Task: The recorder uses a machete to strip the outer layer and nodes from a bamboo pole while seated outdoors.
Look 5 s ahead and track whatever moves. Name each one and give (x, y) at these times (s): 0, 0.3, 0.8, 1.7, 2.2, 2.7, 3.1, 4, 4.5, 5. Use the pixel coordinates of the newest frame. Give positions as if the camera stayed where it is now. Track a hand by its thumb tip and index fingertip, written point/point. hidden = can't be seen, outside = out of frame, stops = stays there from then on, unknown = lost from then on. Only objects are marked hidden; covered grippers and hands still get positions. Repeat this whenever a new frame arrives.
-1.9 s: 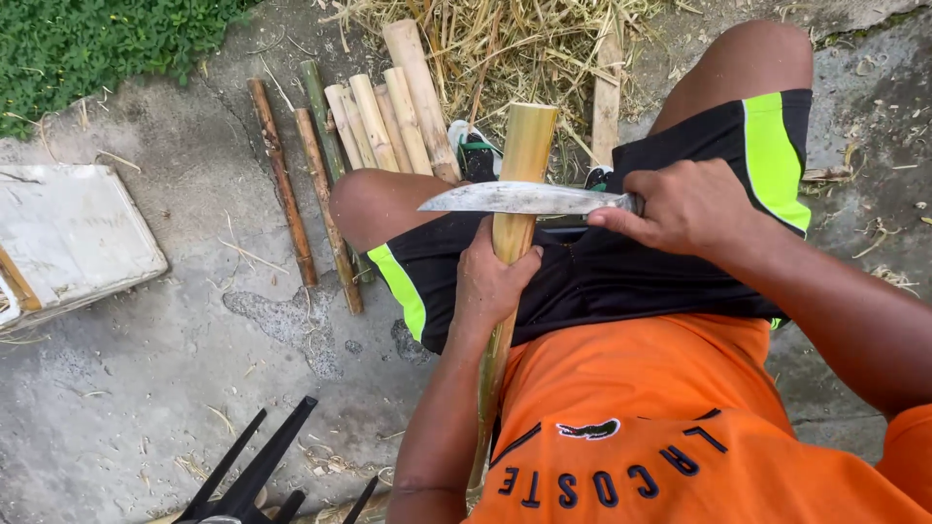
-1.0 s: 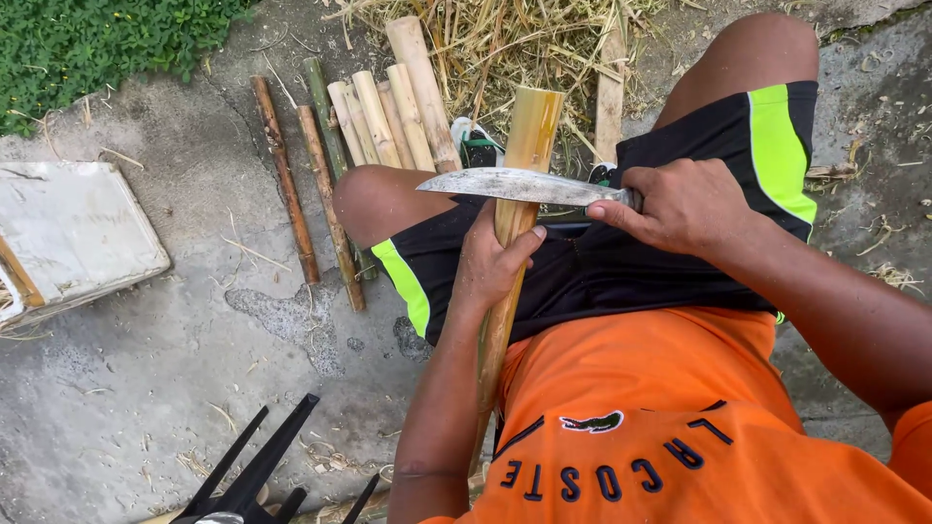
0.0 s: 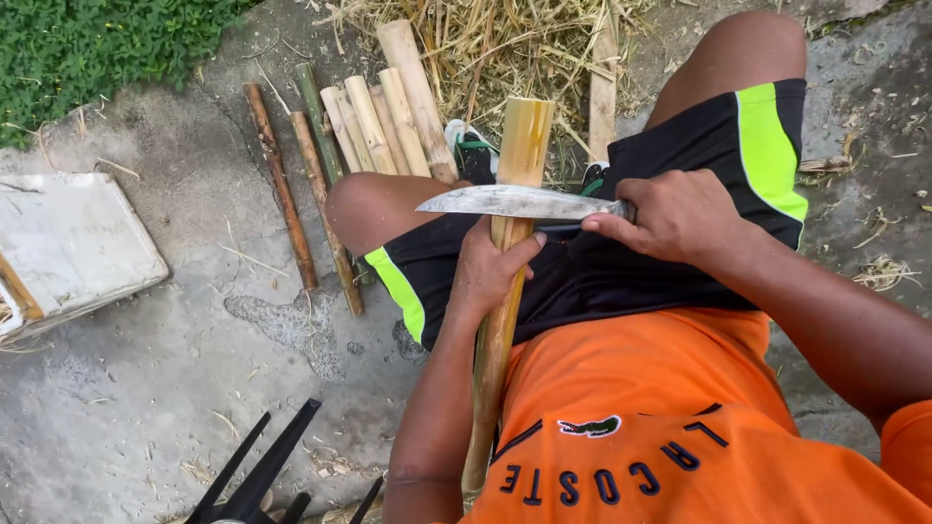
machete: (536, 204) (589, 103) (529, 196) (576, 97) (535, 201) (545, 178) (695, 17) (533, 208) (548, 156) (684, 15)
left hand: (544, 236)/(529, 216) (538, 242)/(527, 222) (538, 237)/(519, 215) (536, 245)/(527, 231) (539, 242)/(532, 221) (526, 241)/(520, 215) (524, 244)/(520, 214) (545, 226)/(536, 209) (551, 245)/(515, 203) (527, 271)/(491, 216)
right hand: (590, 225)/(632, 209) (655, 148)/(694, 124) (583, 220)/(625, 203) (642, 135)/(686, 129) (588, 227)/(632, 196) (599, 207)/(647, 192) (696, 91)/(733, 111) (588, 230)/(645, 213) (602, 185)/(645, 168) (702, 76)/(732, 108)

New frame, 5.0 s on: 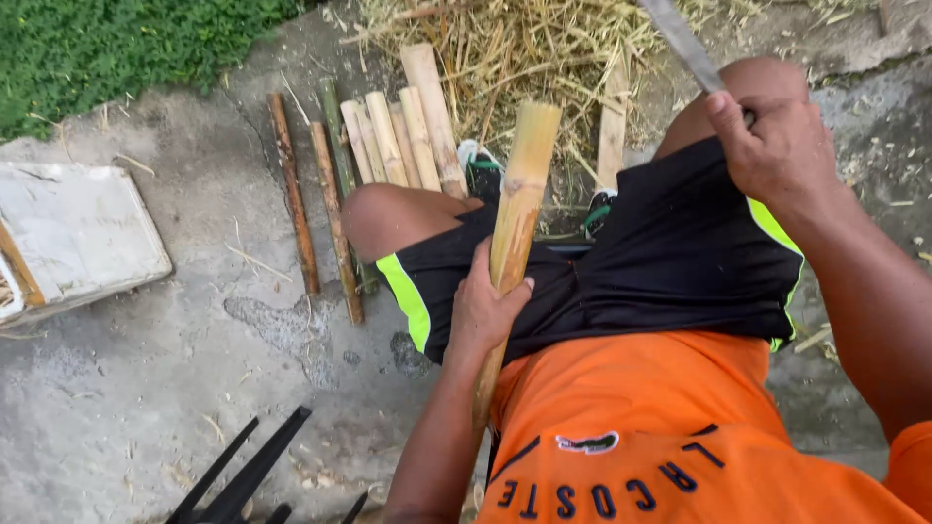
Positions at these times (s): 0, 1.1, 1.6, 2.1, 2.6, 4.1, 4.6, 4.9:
machete: (681, 41) (545, 180) (526, 169) (557, 143) (542, 138) (599, 38) (583, 71) (511, 238)
yellow-green bamboo pole: (507, 277) (500, 257) (498, 263) (504, 264) (504, 256) (504, 276) stops
left hand: (529, 279)/(494, 224) (523, 262)/(494, 242) (525, 248)/(494, 222) (533, 239)/(509, 213) (538, 243)/(513, 222) (536, 255)/(506, 230) (529, 261)/(491, 227) (523, 254)/(481, 227)
right hand: (699, 98)/(727, 129) (602, 188)/(648, 186) (574, 205)/(624, 203) (609, 160)/(656, 151) (593, 171)/(636, 155) (645, 115)/(665, 137) (629, 138)/(659, 149) (566, 252)/(615, 227)

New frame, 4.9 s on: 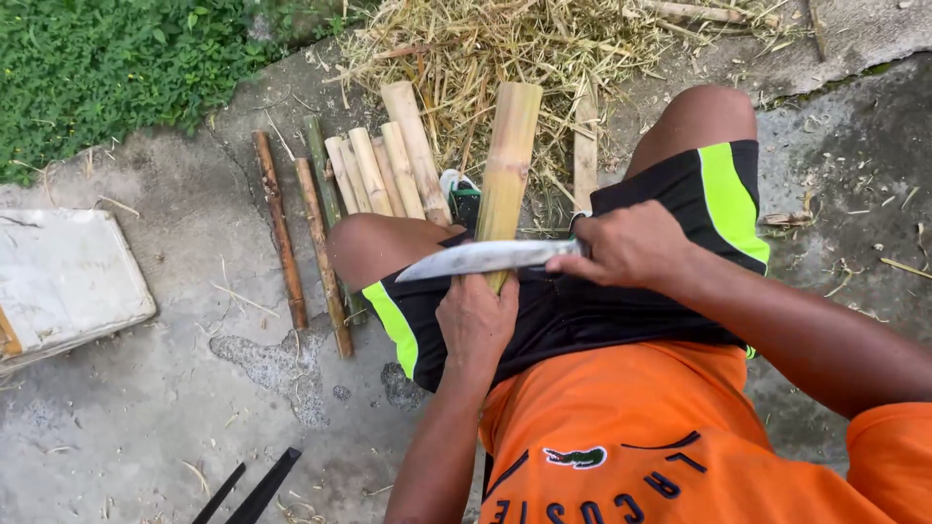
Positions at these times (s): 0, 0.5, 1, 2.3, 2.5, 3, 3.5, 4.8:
machete: (502, 255) (533, 193) (654, 48) (749, 7) (640, 57) (612, 127) (606, 140) (568, 129)
yellow-green bamboo pole: (492, 284) (490, 297) (488, 299) (419, 264) (111, 445) (171, 165) (270, 146) (225, 176)
left hand: (514, 269)/(474, 242) (521, 272)/(503, 255) (514, 276)/(500, 259) (449, 291)/(435, 267) (117, 460)/(19, 370) (176, 154)/(71, 154) (306, 141)/(210, 130) (224, 220)/(133, 193)
right hand: (555, 268)/(602, 246) (569, 247)/(609, 230) (677, 103)/(690, 148) (721, 69)/(710, 131) (650, 142)/(646, 181) (628, 213)/(629, 246) (625, 224)/(628, 255) (606, 218)/(609, 222)

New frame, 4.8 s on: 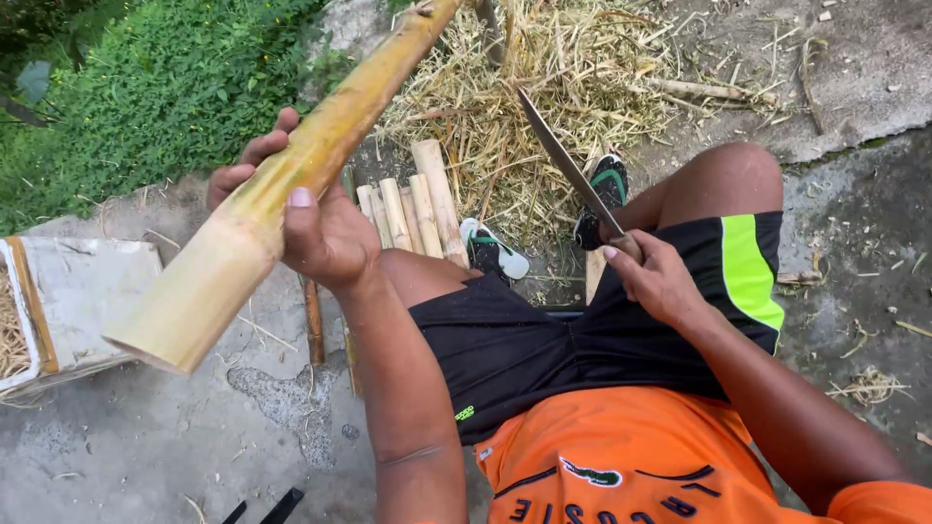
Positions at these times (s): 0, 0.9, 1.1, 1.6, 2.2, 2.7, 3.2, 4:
machete: (575, 175) (589, 150) (575, 139) (498, 39) (458, 5) (454, 12) outside outside
yellow-green bamboo pole: (309, 160) (332, 168) (343, 175) (307, 158) (307, 163) (284, 136) (317, 153) (285, 173)
left hand: (303, 192)/(239, 166) (340, 191)/(273, 183) (363, 196)/(303, 186) (282, 175)/(238, 162) (302, 188)/(255, 169) (277, 168)/(211, 145) (327, 223)/(259, 185) (282, 279)/(226, 220)
right hand: (608, 251)/(610, 257) (613, 238)/(619, 246) (607, 232)/(610, 243) (529, 127)/(540, 122) (488, 91)/(504, 96) (484, 74)/(511, 79) (473, 78)/(505, 90) (515, 83)/(526, 78)

